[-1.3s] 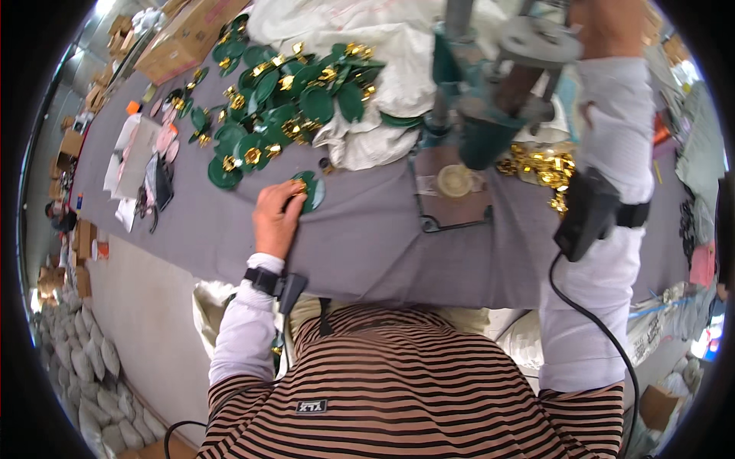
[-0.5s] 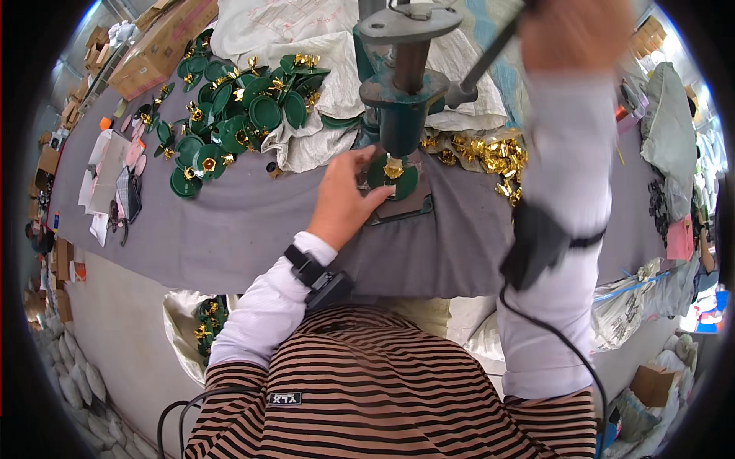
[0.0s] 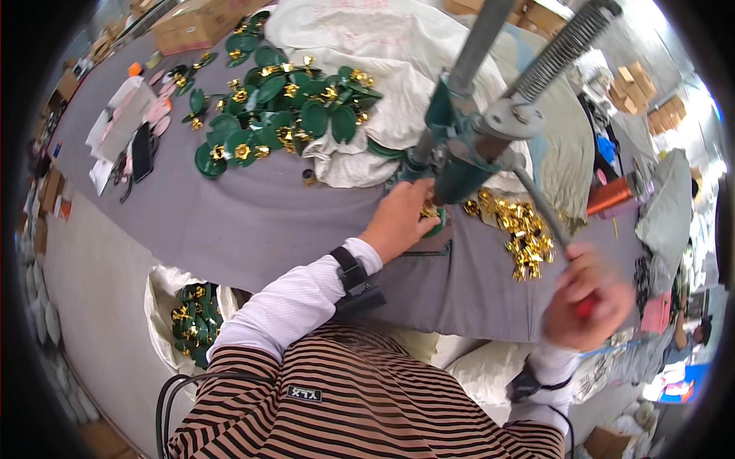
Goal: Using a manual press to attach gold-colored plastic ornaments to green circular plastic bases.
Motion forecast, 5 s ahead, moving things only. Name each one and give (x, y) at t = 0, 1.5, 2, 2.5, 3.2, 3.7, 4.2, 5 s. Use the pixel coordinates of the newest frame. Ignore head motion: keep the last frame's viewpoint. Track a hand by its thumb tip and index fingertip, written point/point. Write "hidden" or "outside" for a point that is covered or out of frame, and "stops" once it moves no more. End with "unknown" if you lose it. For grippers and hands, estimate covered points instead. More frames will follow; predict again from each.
metal press lever with red grip: (548, 216) (543, 106) (516, 232) (559, 59) (563, 80) (562, 74) (537, 109) (530, 228)
green base with gold ornament: (431, 218) (314, 231) (314, 231) (314, 231) (193, 299) hidden hidden hidden
green base with gold ornament: (242, 149) (428, 213) (426, 213) (401, 223) (194, 291) hidden hidden hidden
green base with gold ornament: (211, 160) (211, 160) (211, 160) (211, 160) (211, 160) (208, 155) (305, 166) (425, 215)
left hand: (435, 220)/(429, 182) (430, 215)/(425, 166) (425, 228)/(423, 179) (405, 222)/(396, 186) (198, 291)/(191, 280) (224, 162)/(212, 148) (311, 182)/(304, 159) (426, 227)/(420, 187)
right hand: (609, 302)/(600, 267) (600, 16)/(579, 11) (492, 320)/(489, 323) (584, 15)/(573, 1) (589, 18)/(578, 7) (586, 13)/(574, 6) (580, 7)/(568, 2) (544, 321)/(532, 326)

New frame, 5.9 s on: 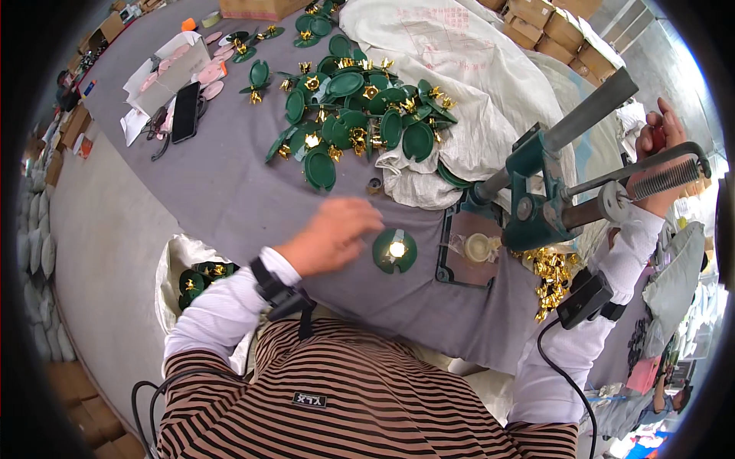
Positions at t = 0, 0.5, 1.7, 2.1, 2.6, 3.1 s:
metal press lever with red grip: (632, 170) (618, 175) (618, 250) (626, 163) (614, 173) (617, 161)
green base with gold ornament: (319, 170) (447, 242) (480, 246) (483, 248) (480, 214) (395, 256)
left hand: (358, 242)/(376, 220) (432, 244)/(444, 226) (483, 249)/(486, 211) (454, 238)/(461, 201) (480, 216)/(481, 188) (400, 245)/(403, 230)
right hand: (667, 114)/(657, 98) (663, 106)/(654, 98) (682, 261)/(678, 233) (663, 106)/(653, 89) (663, 102)/(657, 99) (652, 103)/(650, 88)

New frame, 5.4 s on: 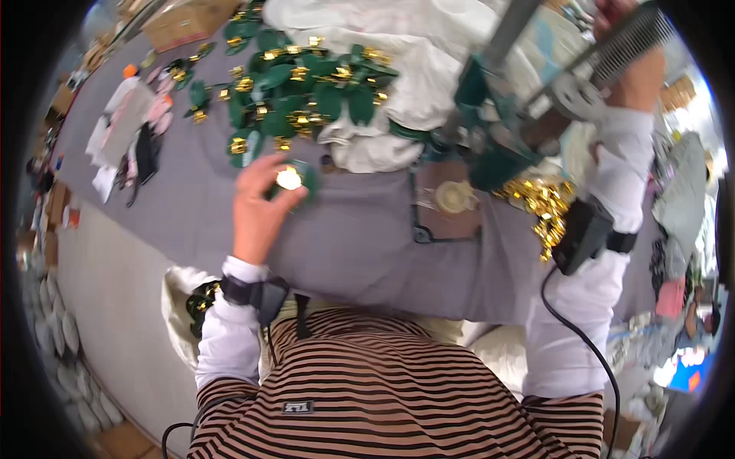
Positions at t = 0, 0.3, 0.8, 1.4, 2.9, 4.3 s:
metal press lever with red grip: (591, 80) (579, 114) (567, 220) (597, 69) (575, 207) (603, 70)
green base with gold ornament: (293, 182) (456, 203) (460, 202) (432, 205) (343, 222) (221, 283)
green base with gold ornament: (243, 147) (243, 147) (243, 147) (243, 147) (243, 147) (230, 273)
left hand: (302, 188)/(291, 166) (453, 214)/(449, 193) (458, 211)/(448, 182) (439, 215)/(432, 194) (428, 212)/(416, 152) (228, 286)/(219, 278)
right hand: (619, 14)/outside outside (564, 326)/(563, 328) (622, 5)/outside (600, 321)/(587, 322) (619, 3)/outside

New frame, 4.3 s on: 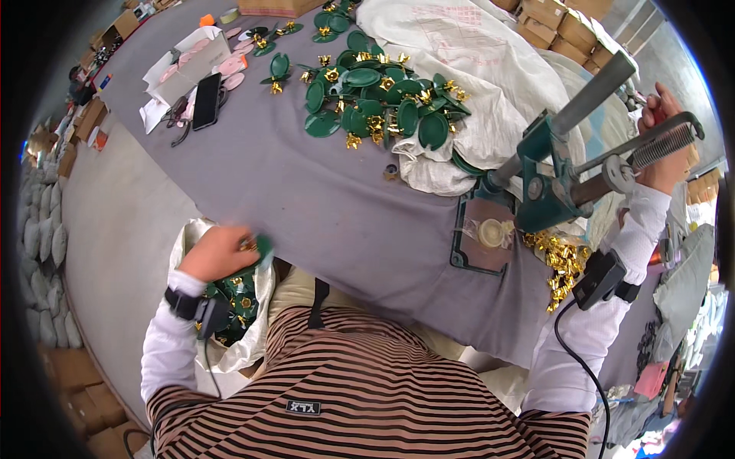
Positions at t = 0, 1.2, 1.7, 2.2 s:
metal press lever with red grip: (635, 149) (630, 152) (609, 177) (616, 261)
green base with gold ornament: hidden (349, 170) (458, 226) (481, 235)
left hand: (256, 257)/(248, 247) (350, 174)/(351, 152) (467, 232)/(469, 189) (487, 239)/(492, 193)
right hand: (662, 95)/(652, 80) (667, 94)/(655, 80) (662, 85)/(655, 82) (655, 307)/(642, 303)

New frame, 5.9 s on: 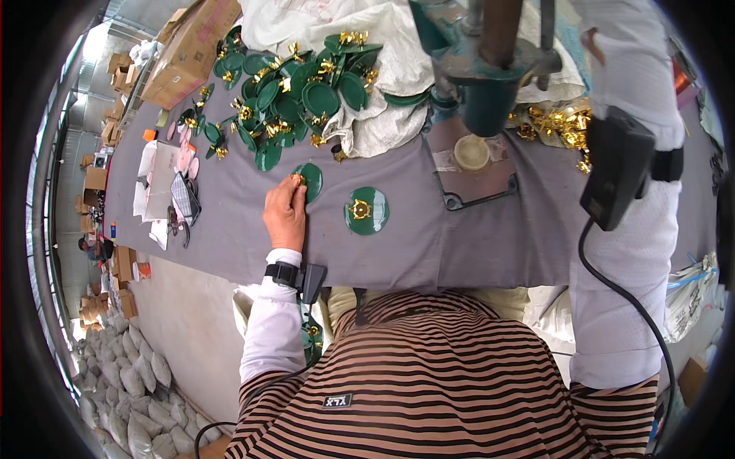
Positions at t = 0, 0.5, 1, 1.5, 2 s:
metal press lever with red grip: hidden (531, 5) (590, 28) (597, 108) outside
green circular plastic base: (305, 182) (458, 175) (470, 155) (469, 153) (346, 208)
gold plastic ornament: (299, 178) (451, 166) (466, 144) (464, 148) hidden
left hand: (302, 187)/(298, 180) (440, 179)/(438, 168) (468, 159)/(445, 135) (478, 160)/(451, 114) (385, 199)/(367, 177)

